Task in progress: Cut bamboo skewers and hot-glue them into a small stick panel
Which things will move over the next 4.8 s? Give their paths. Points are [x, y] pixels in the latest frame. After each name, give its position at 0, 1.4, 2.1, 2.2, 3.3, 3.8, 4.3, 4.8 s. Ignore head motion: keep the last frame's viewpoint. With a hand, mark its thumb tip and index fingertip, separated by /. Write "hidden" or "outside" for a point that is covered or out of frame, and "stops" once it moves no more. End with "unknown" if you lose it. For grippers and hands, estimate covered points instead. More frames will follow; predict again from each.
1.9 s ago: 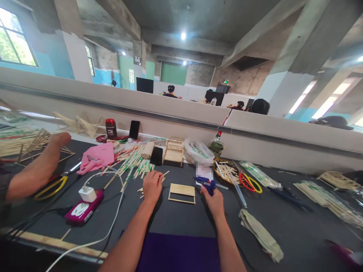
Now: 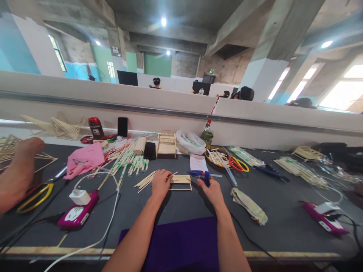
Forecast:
right hand: [199, 180]/[200, 181] [197, 178]/[196, 185] [196, 179]/[197, 184] [196, 179]/[198, 185] [196, 179]/[197, 184] [197, 179]/[196, 181] [196, 179]/[196, 182] [195, 180]/[195, 187]

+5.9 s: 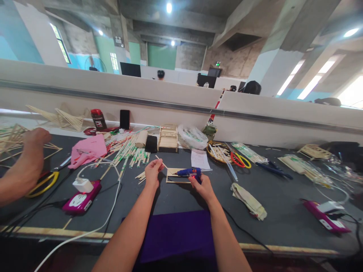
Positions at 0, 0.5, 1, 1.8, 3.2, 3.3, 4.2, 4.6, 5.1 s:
blue hot glue gun: [191, 172] [191, 172] [191, 173] [191, 172] [201, 167] [204, 166] stops
short bamboo stick: [162, 164] [162, 164] [162, 163] [163, 163] [164, 162] [171, 166] hidden hidden hidden
left hand: [163, 160]/[161, 162] [163, 160]/[161, 161] [163, 160]/[161, 161] [163, 160]/[161, 162] [169, 162]/[168, 162] [174, 166]/[175, 166] [186, 176]/[184, 178] stops
right hand: [190, 178]/[193, 185] [190, 178]/[192, 183] [190, 178]/[192, 183] [190, 178]/[191, 182] [198, 171]/[197, 176] [202, 169]/[200, 173] stops

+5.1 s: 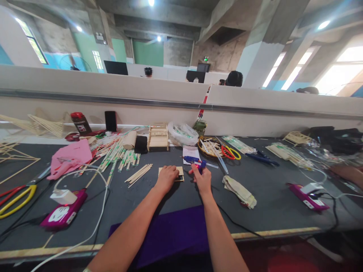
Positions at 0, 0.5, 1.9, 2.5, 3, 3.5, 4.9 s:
left hand: [178, 176]/[176, 177] [178, 175]/[177, 177] [185, 185]/[178, 180] [184, 184]/[178, 179] [183, 184]/[180, 178] [183, 183]/[180, 178] [149, 167]/[151, 169]

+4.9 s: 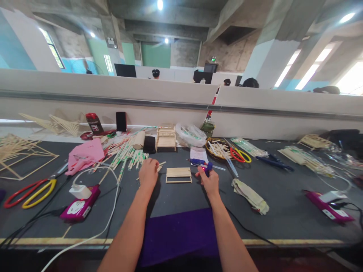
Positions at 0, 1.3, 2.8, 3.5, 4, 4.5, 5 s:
short bamboo stick: [158, 166] [182, 177] stops
left hand: [158, 166]/[159, 168] [183, 177]/[183, 178] [175, 176]/[175, 179] [179, 177]/[177, 179] [181, 183]/[179, 182] stops

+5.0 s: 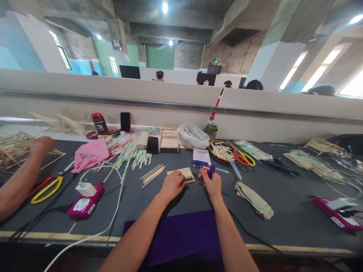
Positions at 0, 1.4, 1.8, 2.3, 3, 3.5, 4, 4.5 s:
short bamboo stick: hidden hidden hidden hidden [154, 167] [182, 180] stops
left hand: [186, 182]/[184, 183] [155, 168]/[155, 170] [155, 172]/[155, 175] [149, 171]/[150, 172] [153, 170]/[153, 172] [178, 180]/[178, 182] [179, 179]/[179, 182] [179, 176]/[178, 178]

